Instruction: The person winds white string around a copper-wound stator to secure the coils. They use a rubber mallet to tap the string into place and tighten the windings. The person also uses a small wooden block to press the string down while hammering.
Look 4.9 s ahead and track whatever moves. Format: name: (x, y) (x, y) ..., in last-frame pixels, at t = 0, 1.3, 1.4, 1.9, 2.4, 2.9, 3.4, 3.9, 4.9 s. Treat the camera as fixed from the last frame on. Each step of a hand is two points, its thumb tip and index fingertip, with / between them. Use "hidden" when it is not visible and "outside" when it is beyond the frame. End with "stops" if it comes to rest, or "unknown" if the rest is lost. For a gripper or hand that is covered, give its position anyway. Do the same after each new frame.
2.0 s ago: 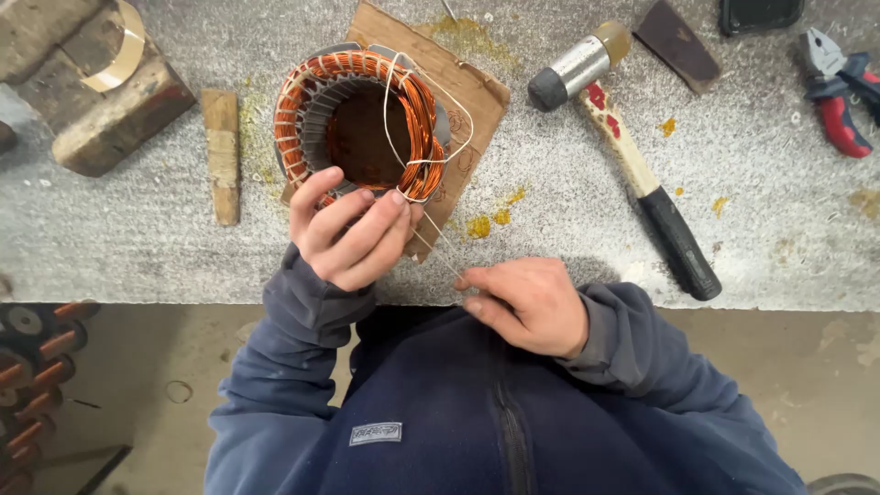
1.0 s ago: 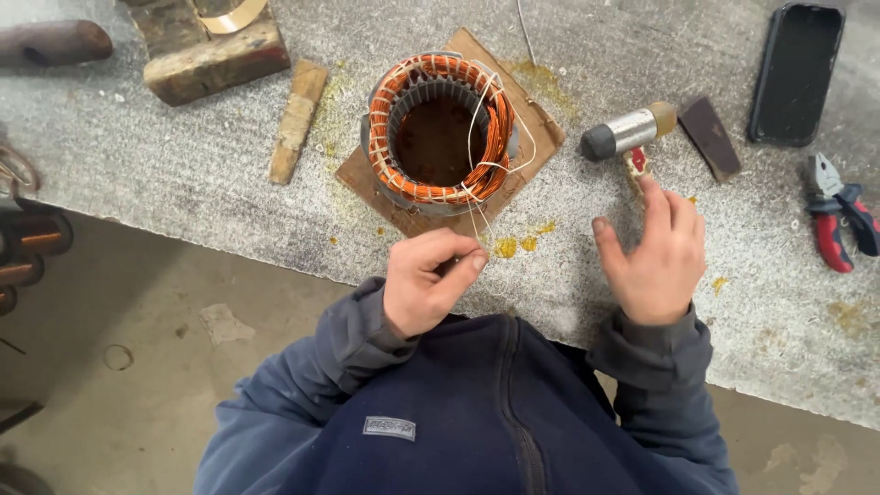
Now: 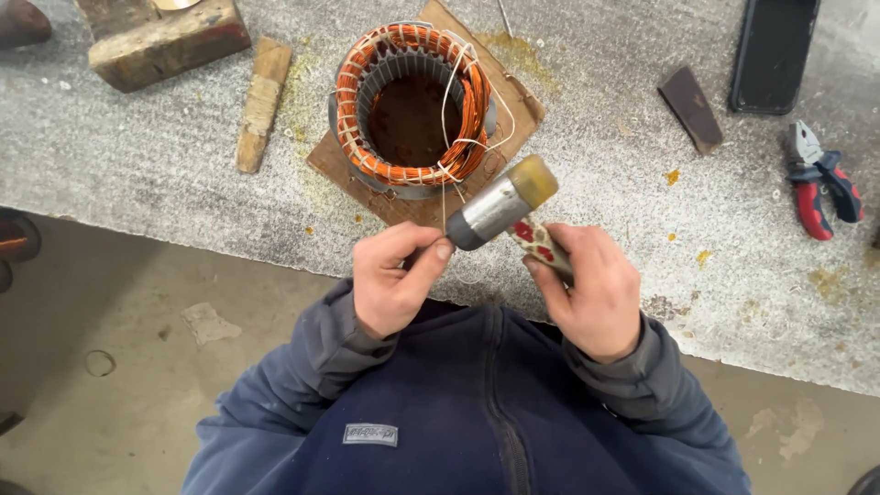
rubber mallet with white and black handle: (542, 247) (504, 255) (508, 252) (518, 253) stops
white string: (445, 209) (451, 204) (459, 203) (430, 172) (422, 85) (425, 119) (455, 142) (445, 119) (436, 110)
left hand: (446, 246)/(445, 243) (453, 235)/(450, 224) (449, 234)/(448, 222) (380, 143)/(373, 129) (406, 103)/(398, 96) (401, 129)/(405, 115) (412, 144)/(432, 129) (428, 114)/(426, 85) (432, 153)/(405, 152)
right hand: (532, 259)/(549, 229) (502, 274)/(514, 237) (506, 270)/(519, 235) (553, 250)/(547, 205) (435, 70)/(415, 12) (476, 153)/(467, 134) (467, 146)/(468, 133) (489, 150)/(469, 137) (454, 127)/(442, 119)

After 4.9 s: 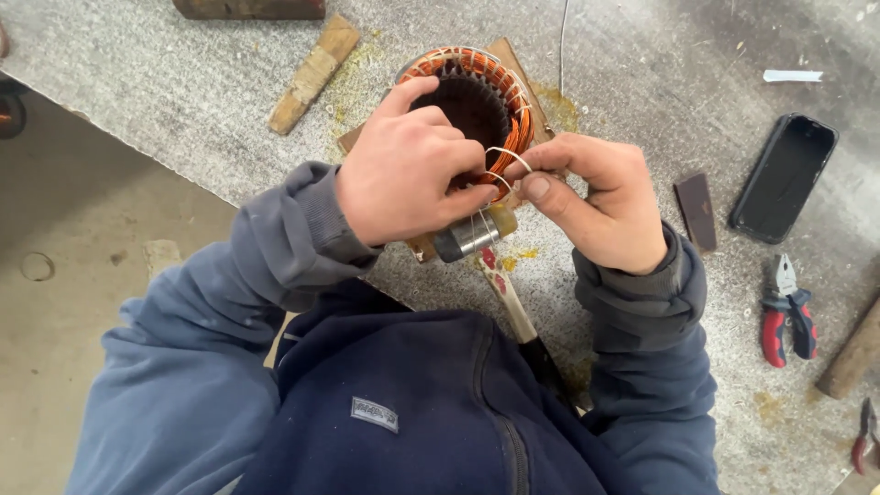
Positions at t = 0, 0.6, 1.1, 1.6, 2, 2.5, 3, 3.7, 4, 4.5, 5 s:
rubber mallet with white and black handle: (509, 300) (509, 300) (509, 300) (509, 300) (509, 300) (509, 300) (495, 280) stops
white string: (512, 157) (498, 163) (495, 132) (508, 173) (489, 194) (493, 195) (490, 196) (492, 196) (488, 199) (482, 198) (477, 178)
left hand: (490, 192)/(463, 180) (469, 194)/(452, 192) (457, 185)/(452, 179) (462, 193)/(456, 176) (468, 201)/(465, 174) (470, 186)/(458, 168) (466, 188)/(468, 177) (477, 203)/(496, 183) (480, 190)/(477, 180) (466, 188)/(458, 172) (469, 151)/(467, 137)
right hand: (527, 181)/(517, 169) (495, 168)/(505, 161) (505, 159)/(518, 146) (481, 219)/(495, 210) (499, 204)/(505, 195) (505, 215)/(514, 204) (488, 295)/(507, 266) stops

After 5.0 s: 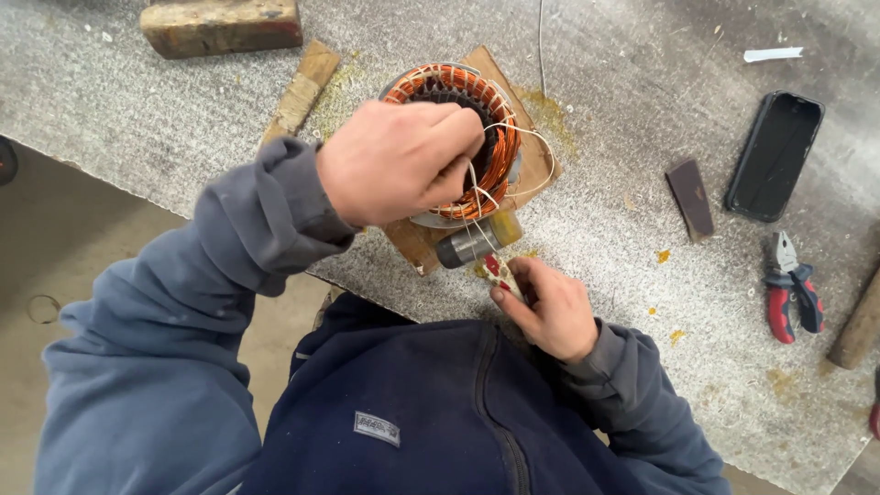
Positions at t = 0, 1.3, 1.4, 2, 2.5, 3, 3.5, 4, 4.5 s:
white string: (476, 187) (524, 143) (524, 142) (558, 178) (535, 238) (538, 245) (525, 238) (502, 219) (525, 185)
left hand: (465, 161)/(462, 148) (497, 214)/(508, 185) (499, 220)/(510, 193) (472, 185)/(481, 167) (466, 177)/(473, 167) (489, 179)/(488, 168) (508, 194)/(504, 175) (537, 197)/(559, 162) (545, 160)/(569, 173)
right hand: (496, 294)/(510, 270) (494, 207)/(509, 198) (497, 193)/(507, 180) (656, 181)/(629, 182) (622, 288)/(613, 273) (599, 290)/(602, 279) (570, 279)/(573, 269) (523, 215)/(526, 210) (526, 212)/(531, 193)

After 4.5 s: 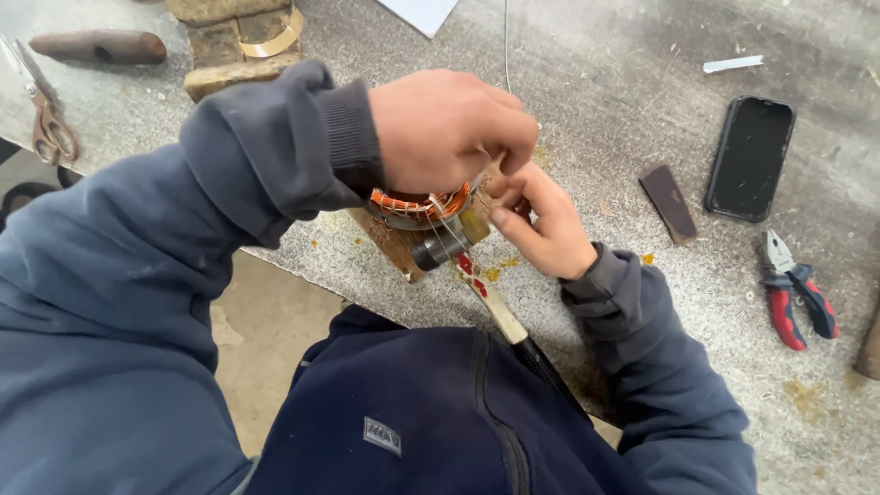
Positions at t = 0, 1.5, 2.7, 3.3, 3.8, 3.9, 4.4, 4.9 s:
white string: (481, 186) (502, 214) (468, 198) (426, 173) (469, 158) (538, 146) (536, 176) (517, 204)
copper wire lacing needle: hidden hidden (418, 160) (488, 123) (581, 75) (605, 62) (579, 96) (569, 130)
left hand: (483, 156)/(502, 162) (444, 197)/(441, 195) (394, 145)/(380, 136) (402, 113)/(416, 105) (452, 127)/(470, 50) (383, 86)/(395, 29) (436, 197)/(442, 172) (429, 208)/(444, 190)
right hand: (495, 216)/(497, 198) (580, 246)/(548, 258) (522, 233)/(520, 219) (428, 177)/(438, 108) (545, 119)/(539, 124) (648, 106)/(629, 110) (668, 126)/(646, 124) (609, 154)/(591, 155)

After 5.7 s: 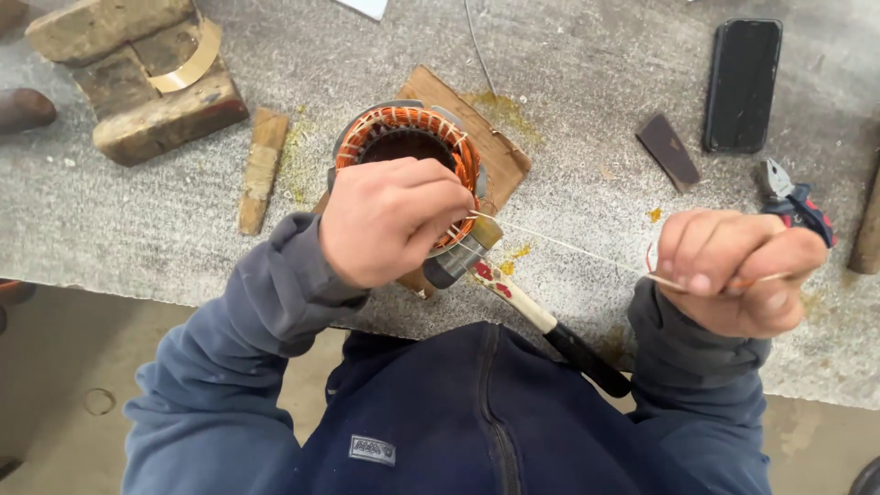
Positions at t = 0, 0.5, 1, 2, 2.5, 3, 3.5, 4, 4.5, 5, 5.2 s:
white string: (571, 249) (489, 229) (489, 267) (437, 278) (338, 262) (411, 250) (459, 222) (499, 249) (478, 244) (477, 247) (503, 186)
copper wire lacing needle: (650, 258) (549, 200) (559, 205) hidden hidden hidden hidden (520, 241) (445, 199) (408, 184) (472, 106)
left hand: (456, 217)/(466, 204) (456, 223)/(465, 212) (431, 249)/(454, 237) (407, 246)/(399, 237) (313, 222)/(310, 219) (336, 227)/(335, 214) (414, 229)/(408, 216) (449, 247)/(462, 230) (446, 251)/(463, 230) (461, 262)/(474, 247) (487, 225)/(511, 213)
right hand: (786, 284)/(754, 277) (567, 237)/(568, 221) (585, 220)/(598, 211) unknown

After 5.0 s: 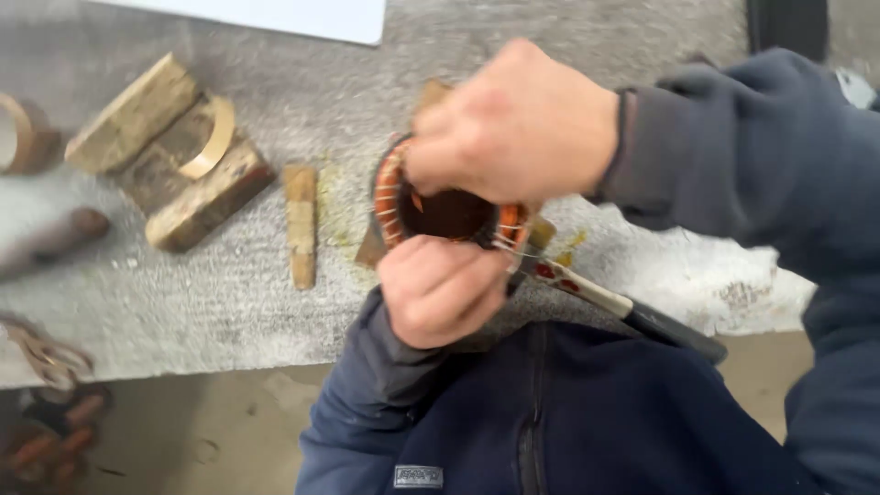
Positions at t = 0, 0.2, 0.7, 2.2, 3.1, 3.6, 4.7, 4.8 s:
white string: (506, 247) (516, 179) (586, 154) (530, 193) (509, 181) (526, 227) (501, 219) (505, 215)
copper wire lacing needle: (417, 201) (457, 107) hidden hidden hidden (455, 194) (464, 206) (464, 208)
left hand: (494, 265)/(502, 250) (511, 222)/(534, 204) (540, 198)/(543, 182) (491, 227)/(494, 215) (473, 219)/(473, 209) (512, 235)/(520, 228) (420, 181)/(405, 189) (414, 182)/(398, 189)
right hand: (436, 168)/(433, 160) (431, 71)/(427, 56) unknown

